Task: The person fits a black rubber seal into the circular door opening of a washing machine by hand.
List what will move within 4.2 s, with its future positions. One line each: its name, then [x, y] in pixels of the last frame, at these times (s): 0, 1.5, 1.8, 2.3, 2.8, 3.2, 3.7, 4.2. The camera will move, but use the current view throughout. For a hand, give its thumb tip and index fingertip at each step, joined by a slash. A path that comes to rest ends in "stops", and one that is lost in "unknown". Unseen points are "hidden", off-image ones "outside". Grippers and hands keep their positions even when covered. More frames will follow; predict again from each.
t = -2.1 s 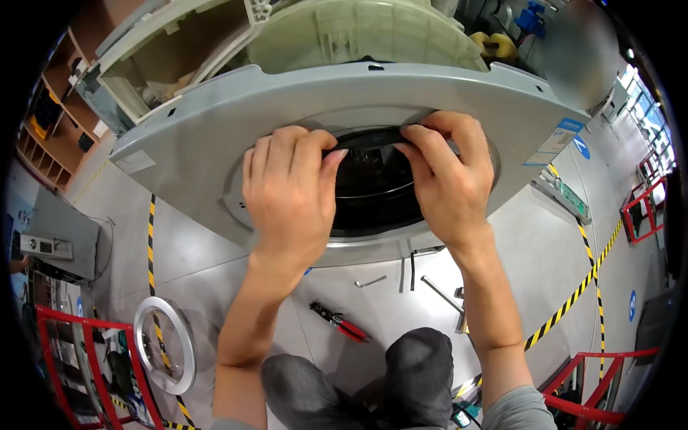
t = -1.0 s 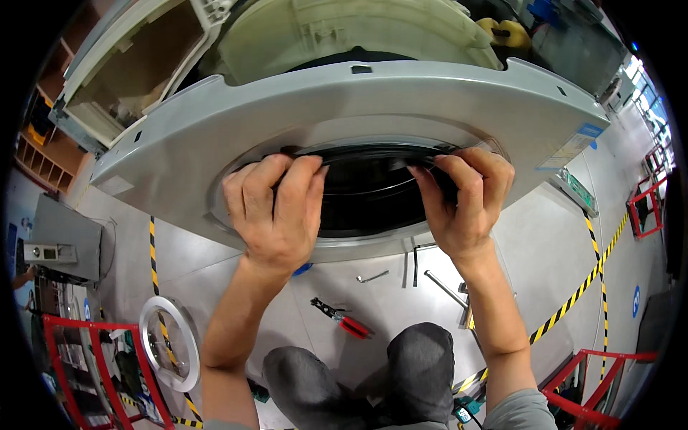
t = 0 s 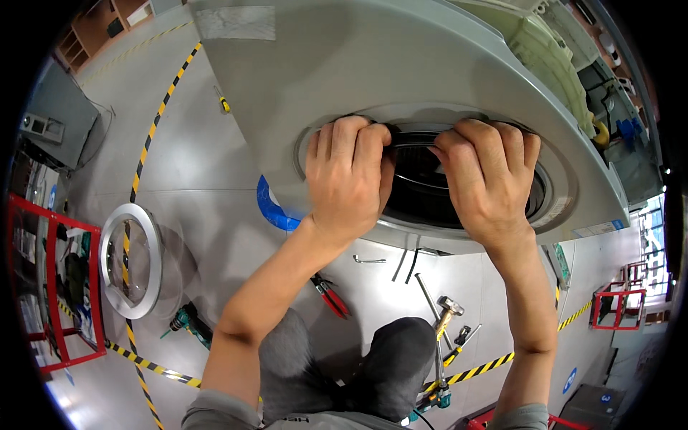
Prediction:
black rubber door seal: [414, 138] [415, 135] [421, 131] [425, 131] [430, 128] [434, 128] [434, 134] [421, 126]
left hand: [380, 150]/[383, 135] [389, 150]/[382, 130] [399, 153]/[397, 133] [397, 151]/[388, 130] [404, 144]/[402, 127] [403, 149]/[403, 129] [409, 154]/[401, 129] [396, 128]/[392, 126]
right hand: [440, 152]/[445, 141] [442, 144]/[443, 127] [457, 142]/[441, 131] [450, 135]/[456, 136] [452, 134]/[456, 135] [453, 134]/[459, 135] [454, 137]/[459, 137] [444, 142]/[449, 132]

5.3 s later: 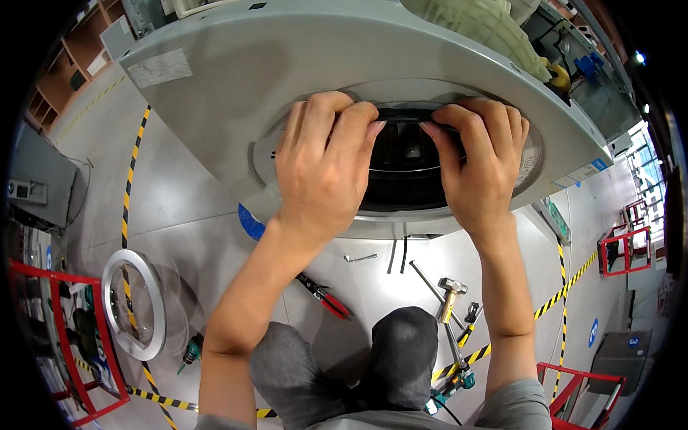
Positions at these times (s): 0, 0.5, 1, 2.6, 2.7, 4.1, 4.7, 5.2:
black rubber door seal: [404, 114] [401, 111] [409, 114] [441, 122] [442, 122] [465, 134] stops
left hand: [375, 123]/[369, 113] [371, 128]/[371, 111] [382, 124]/[387, 113] [393, 123]/[389, 109] [394, 122]/[390, 109] [434, 137]/[442, 118] [439, 137]/[446, 124] [428, 129]/[444, 118]
right hand: [430, 125]/[440, 114] [432, 122]/[442, 117] [431, 129]/[434, 112] [479, 139]/[466, 140] [479, 140]/[468, 141] [494, 140]/[455, 128] [476, 156]/[496, 147] [483, 156]/[493, 145]

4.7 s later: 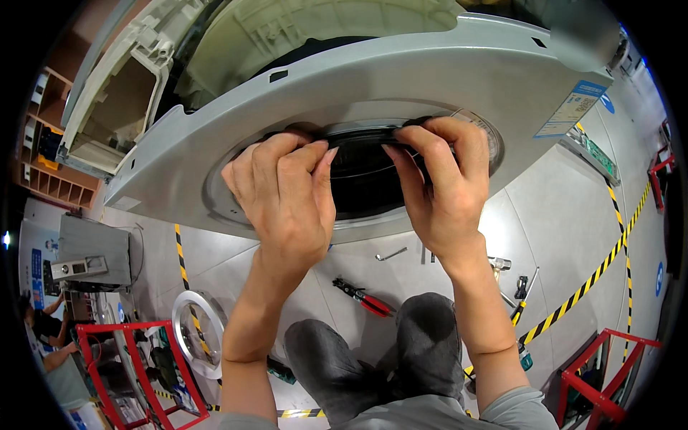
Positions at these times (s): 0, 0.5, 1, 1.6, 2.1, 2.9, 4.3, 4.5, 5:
black rubber door seal: [360, 137] [358, 135] [346, 137] [326, 144] [319, 138] [344, 126] [283, 149] [277, 149] [271, 163]
left hand: [331, 156]/[320, 145] [322, 149]/[315, 140] [331, 150]/[320, 136] [315, 145]/[309, 131] [315, 147]/[309, 133] [325, 141]/[314, 127] [259, 213]/[250, 209] [269, 210]/[258, 202] [268, 214]/[256, 206]
right hand: [397, 150]/[406, 134] [399, 148]/[401, 132] [376, 157]/[370, 123] [351, 156]/[357, 141] [343, 161]/[359, 147] [374, 134]/[370, 121] [282, 196]/[292, 177] [263, 191]/[277, 175] [270, 186]/[282, 179]

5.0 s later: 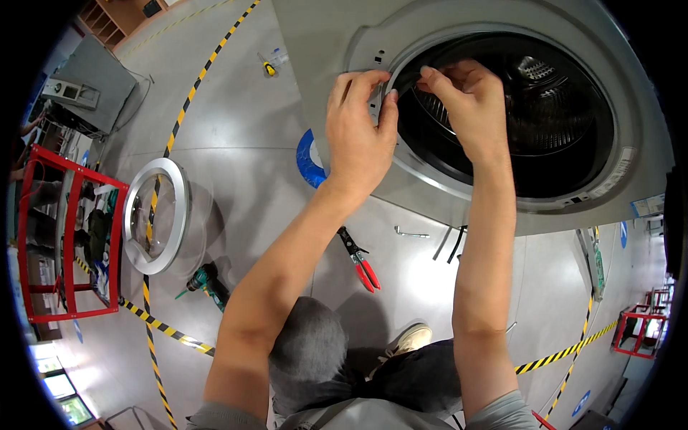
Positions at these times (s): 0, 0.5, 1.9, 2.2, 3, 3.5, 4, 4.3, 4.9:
black rubber door seal: [446, 52] [421, 66] [411, 121] [413, 124] [408, 127] [396, 114] [426, 60] [452, 47] [509, 42]
left hand: [391, 96]/[386, 77] [403, 92]/[400, 74] [406, 88]/[383, 77] [400, 108]/[388, 86] [390, 109]/[371, 87] [376, 111]/[364, 104] [393, 93]/[380, 77] [403, 57]/[390, 41] [478, 35]/[469, 19]
right hand: [423, 70]/[429, 76] [433, 74]/[428, 67] [409, 150]/[415, 150] [409, 150]/[418, 152] [407, 155]/[416, 151] [403, 149]/[417, 135] [391, 108]/[402, 102] [407, 75]/[429, 91] [506, 55]/[485, 55]

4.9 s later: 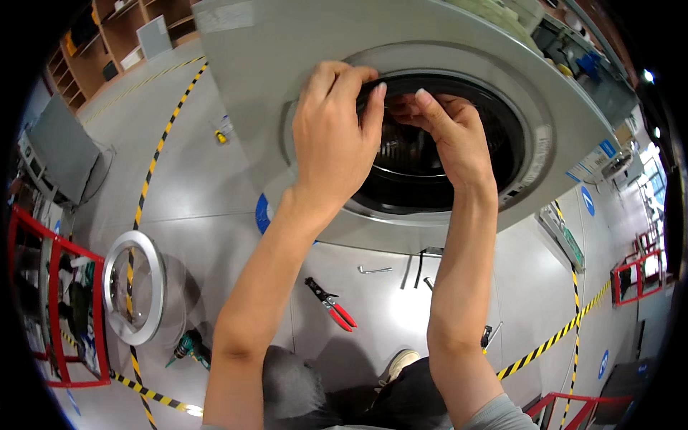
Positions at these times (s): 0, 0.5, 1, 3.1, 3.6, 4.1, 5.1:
black rubber door seal: [406, 84] [443, 80] [463, 87] hidden hidden [384, 82] [494, 101]
left hand: [380, 87]/[371, 75] [394, 98]/[392, 72] [452, 112]/[443, 105] unknown
right hand: [409, 95]/[395, 98] [417, 78]/[397, 94] [529, 146]/[483, 119] unknown

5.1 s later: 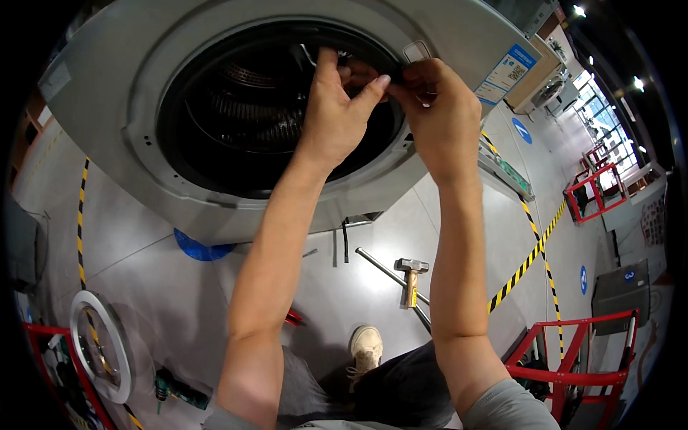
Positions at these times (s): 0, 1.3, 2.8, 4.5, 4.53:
black rubber door seal: [339, 38] [363, 49] [388, 70] [334, 45] [302, 39]
left hand: [388, 78]/[365, 52] [391, 81]/[375, 61] [408, 94]/[397, 76] [372, 90]/[361, 79] [378, 85]/[367, 69]
right hand: [398, 83]/[410, 77] [415, 79]/[422, 75] [421, 79]/[424, 74] [400, 93]/[407, 83] [400, 93]/[407, 82]

